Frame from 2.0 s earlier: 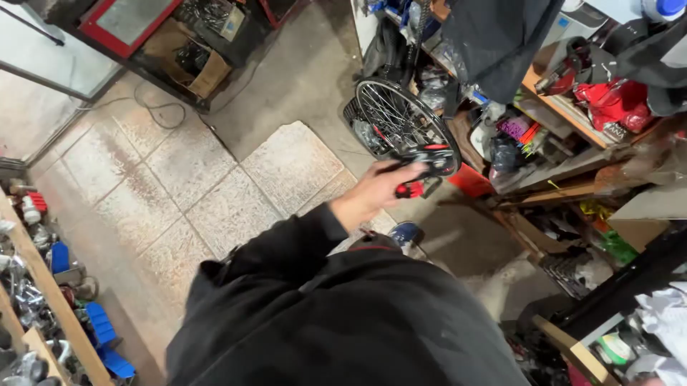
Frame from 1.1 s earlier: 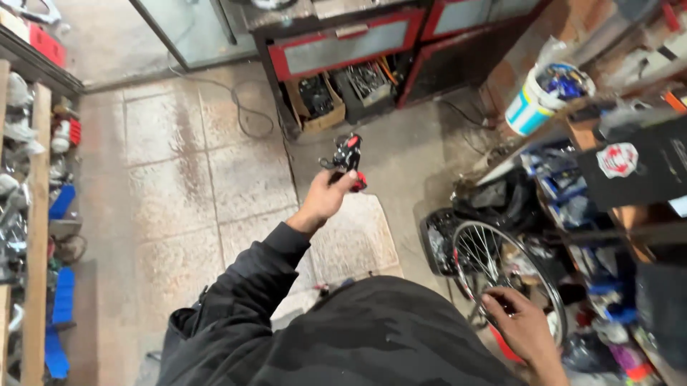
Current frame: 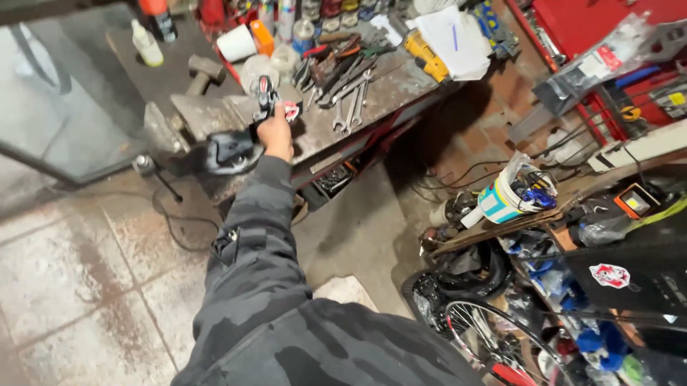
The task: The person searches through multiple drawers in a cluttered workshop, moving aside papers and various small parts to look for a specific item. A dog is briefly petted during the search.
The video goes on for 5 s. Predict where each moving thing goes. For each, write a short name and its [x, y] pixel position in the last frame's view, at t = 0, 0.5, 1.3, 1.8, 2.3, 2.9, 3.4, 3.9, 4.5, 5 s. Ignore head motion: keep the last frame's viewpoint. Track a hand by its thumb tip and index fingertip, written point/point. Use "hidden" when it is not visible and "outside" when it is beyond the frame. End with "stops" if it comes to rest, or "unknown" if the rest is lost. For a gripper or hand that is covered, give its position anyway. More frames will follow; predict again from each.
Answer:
left hand: [280, 101]/[288, 109] [407, 332]/[395, 343] outside outside outside outside outside outside outside outside
right hand: [513, 363]/[515, 354] outside outside outside unknown

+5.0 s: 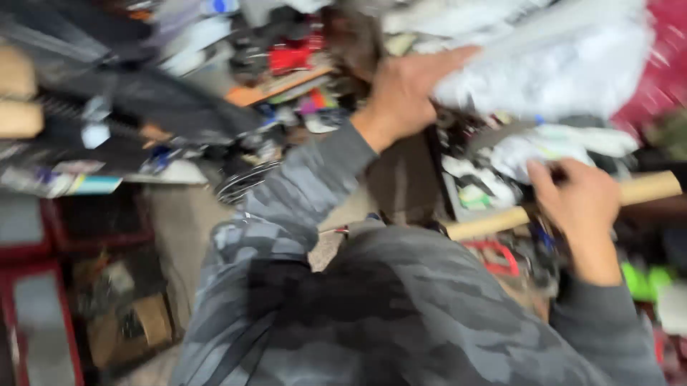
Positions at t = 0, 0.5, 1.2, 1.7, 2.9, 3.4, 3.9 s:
stack of white printed papers: [547, 66] outside hidden hidden hidden hidden hidden
large grey parts drawer with wooden front: [537, 145] [512, 107] [482, 116] stops
bunch of white papers and packets: hidden [455, 9] [455, 9] [455, 9] [348, 39] [387, 36] outside
crumpled white paper: [531, 153] [531, 153] [531, 153] [531, 153] [468, 102] [440, 114] [255, 47]
left hand: [425, 92]/[466, 48] [176, 32]/outside [237, 15]/outside unknown
right hand: [525, 166]/[543, 175] [525, 167]/[537, 174] [529, 147]/[542, 157] [498, 173]/[528, 129] [468, 121]/[476, 84] [459, 118]/[466, 99] [286, 57]/[278, 21]

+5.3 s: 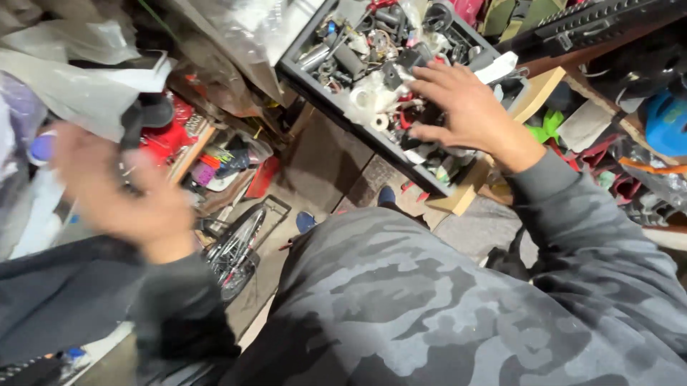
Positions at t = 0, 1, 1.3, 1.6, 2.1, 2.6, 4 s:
left hand: [144, 145]/[114, 137] [435, 85]/[423, 79] [447, 92]/[438, 82] [419, 57]/[409, 50] [416, 35]/[398, 21] [423, 44]/[415, 47] [429, 33]/[425, 11]
right hand: [412, 130]/[412, 83] [373, 43]/[365, 4] [407, 57]/[397, 33] [430, 65]/[423, 48] [484, 67]/[472, 59] [411, 23]/outside [462, 64]/[446, 60]

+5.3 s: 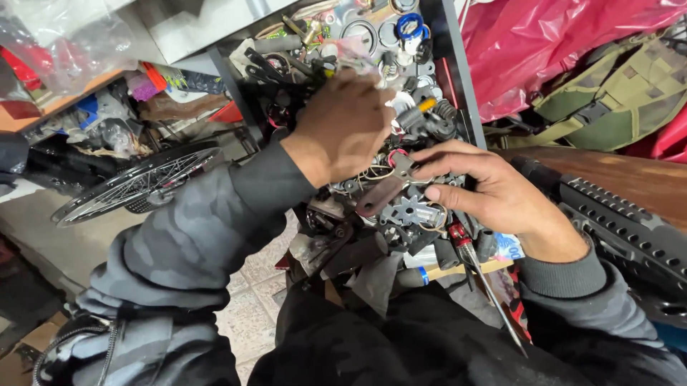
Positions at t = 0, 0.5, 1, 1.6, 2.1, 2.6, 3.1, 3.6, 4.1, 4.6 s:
left hand: [381, 125]/[377, 115] [330, 111]/[302, 70] [396, 145]/[398, 111] [357, 108]/[320, 70] [401, 161]/[393, 125] [397, 137]/[392, 118] [336, 104]/[313, 73] [321, 147]/[335, 109] [338, 92]/[334, 61] [282, 89]/[305, 73]

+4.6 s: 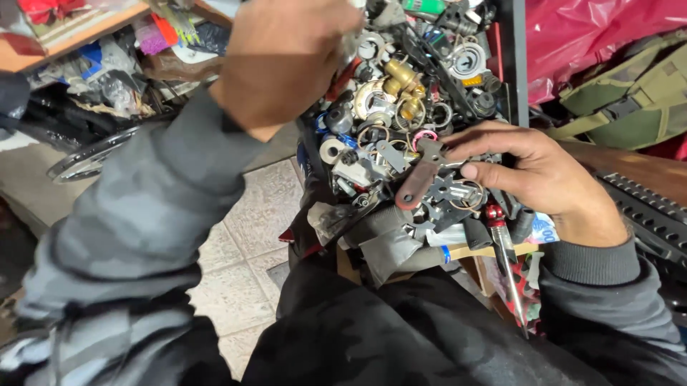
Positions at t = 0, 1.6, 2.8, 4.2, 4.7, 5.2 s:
flat wrench with brown handle: [419, 178] [419, 178] [431, 206] [446, 227] [445, 227] [439, 229]
left hand: [331, 34]/[361, 17] outside [437, 112]/[446, 83] [387, 97]/[393, 80] [398, 63]/[397, 60] [338, 77]/[364, 50]
right hand: [467, 176]/[452, 161] [467, 171]/[452, 154] [474, 197]/[454, 178] [475, 206]/[457, 195] stops

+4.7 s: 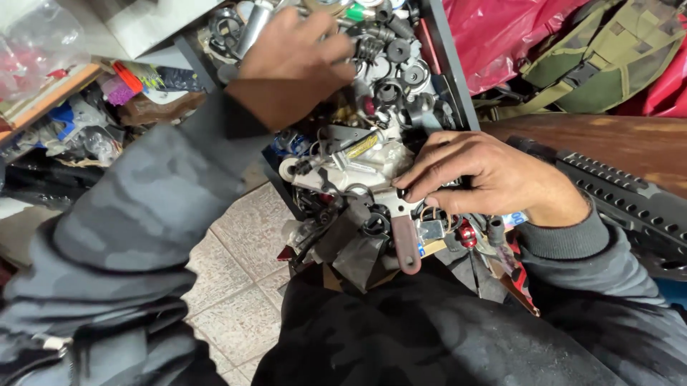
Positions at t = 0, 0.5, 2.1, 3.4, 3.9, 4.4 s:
left hand: [337, 81]/[336, 79] [279, 107]/[297, 78] [267, 85]/[266, 79] unknown
right hand: [431, 205]/[412, 199] [435, 207]/[414, 195] [327, 186]/[306, 134] [365, 200]/[357, 145] [387, 153]/[406, 123] [405, 199]/[416, 133]

